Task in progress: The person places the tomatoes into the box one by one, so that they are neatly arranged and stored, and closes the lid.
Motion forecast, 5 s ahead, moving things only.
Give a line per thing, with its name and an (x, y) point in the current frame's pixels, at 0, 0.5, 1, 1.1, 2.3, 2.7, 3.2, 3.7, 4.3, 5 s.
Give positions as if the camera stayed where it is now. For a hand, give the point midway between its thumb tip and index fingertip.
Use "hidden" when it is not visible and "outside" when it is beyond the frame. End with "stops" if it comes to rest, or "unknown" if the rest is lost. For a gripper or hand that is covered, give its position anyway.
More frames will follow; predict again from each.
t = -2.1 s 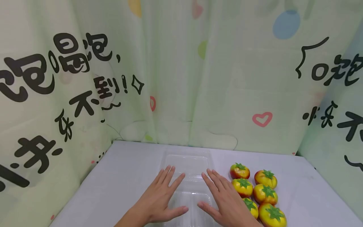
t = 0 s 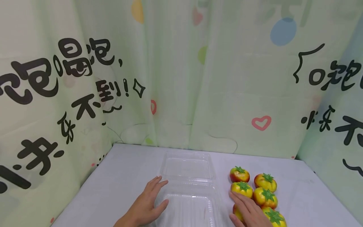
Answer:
red and yellow tomato: (241, 212) (241, 212) (241, 212) (241, 212) (235, 207) (228, 199) (220, 192) (211, 189) (199, 190) (185, 191)
right hand: (230, 202) (233, 206) (237, 212) (238, 212) (231, 205) (226, 200) (218, 191) (209, 188) (198, 188) (185, 187)

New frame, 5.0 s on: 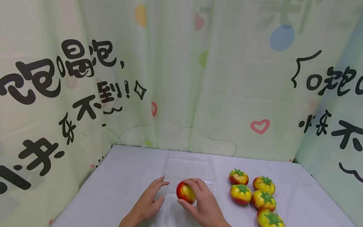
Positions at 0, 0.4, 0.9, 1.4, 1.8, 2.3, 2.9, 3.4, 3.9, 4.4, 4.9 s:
red and yellow tomato: (186, 192) (181, 195) (176, 195) (174, 193) stops
right hand: (185, 189) (180, 191) (175, 190) (173, 190) (172, 190) (172, 190) (177, 192) (184, 198) (195, 193) (212, 182) (224, 180)

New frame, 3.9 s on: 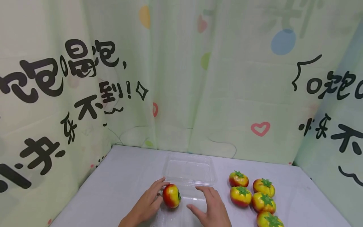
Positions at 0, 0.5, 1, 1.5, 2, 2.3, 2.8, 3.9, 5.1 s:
red and yellow tomato: (240, 196) (240, 196) (240, 196) (240, 196) (240, 196) (239, 194) (240, 194) (239, 192) (223, 190)
right hand: (195, 194) (212, 184) (224, 181) (232, 182) (235, 185) (236, 187) (238, 189) (237, 186) (222, 180)

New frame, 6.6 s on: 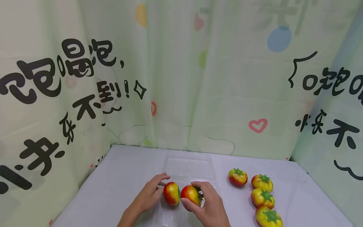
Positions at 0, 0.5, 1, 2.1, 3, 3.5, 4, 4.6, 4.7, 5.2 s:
red and yellow tomato: (191, 197) (184, 203) (178, 208) (170, 214) stops
right hand: (190, 189) (183, 195) (178, 200) (175, 204) (189, 199) (197, 198) (208, 197) (218, 195) (219, 194) (227, 194)

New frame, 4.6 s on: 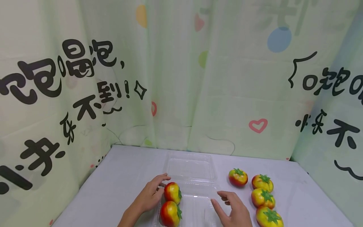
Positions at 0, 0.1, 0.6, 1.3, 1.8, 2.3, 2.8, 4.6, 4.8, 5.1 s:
right hand: (218, 195) (220, 194) (227, 194) (234, 193) (242, 194) (249, 198) (259, 199) unknown

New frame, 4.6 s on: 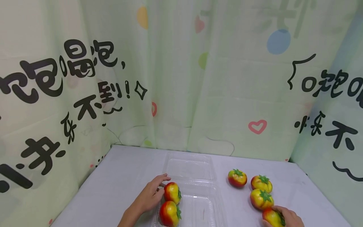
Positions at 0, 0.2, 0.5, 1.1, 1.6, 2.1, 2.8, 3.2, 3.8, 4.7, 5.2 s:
red and yellow tomato: hidden hidden (270, 213) (262, 206) (252, 199) (245, 194) (235, 192) (230, 190) (219, 191) (205, 193) (201, 194)

